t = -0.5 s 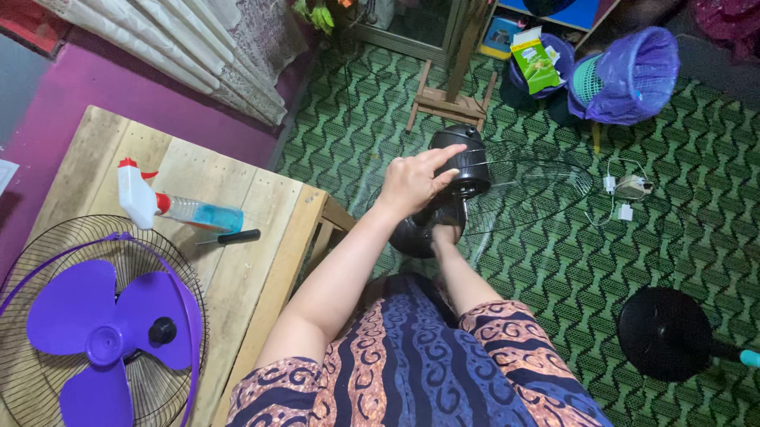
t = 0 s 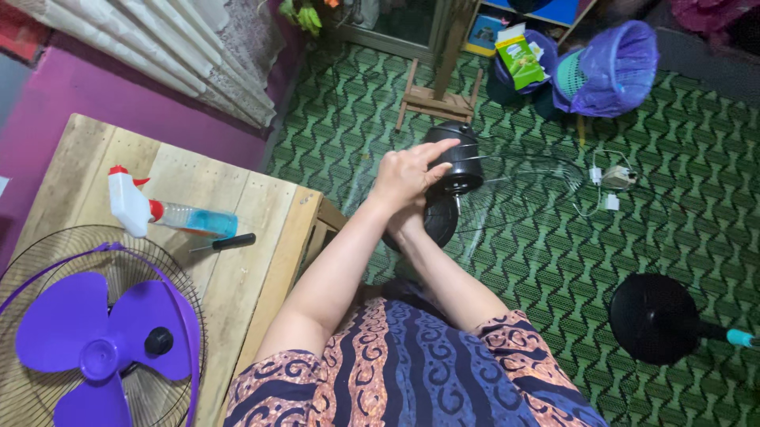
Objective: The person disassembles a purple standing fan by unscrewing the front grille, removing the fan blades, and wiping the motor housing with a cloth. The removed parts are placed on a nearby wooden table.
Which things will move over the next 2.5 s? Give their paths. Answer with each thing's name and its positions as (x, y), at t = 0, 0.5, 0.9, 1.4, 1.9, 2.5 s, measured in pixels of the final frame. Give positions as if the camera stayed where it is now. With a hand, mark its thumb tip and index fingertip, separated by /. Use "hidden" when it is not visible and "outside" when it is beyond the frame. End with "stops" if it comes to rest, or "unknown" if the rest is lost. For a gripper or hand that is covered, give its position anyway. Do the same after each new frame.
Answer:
small white cleaning cloth: hidden (532, 162) (524, 160) (515, 157) (488, 209) hidden
right hand: (393, 180)/(396, 178) (528, 168)/(525, 166) (424, 202)/(420, 195) (515, 165)/(516, 164) (484, 209)/(488, 196) (393, 198)/(393, 190)

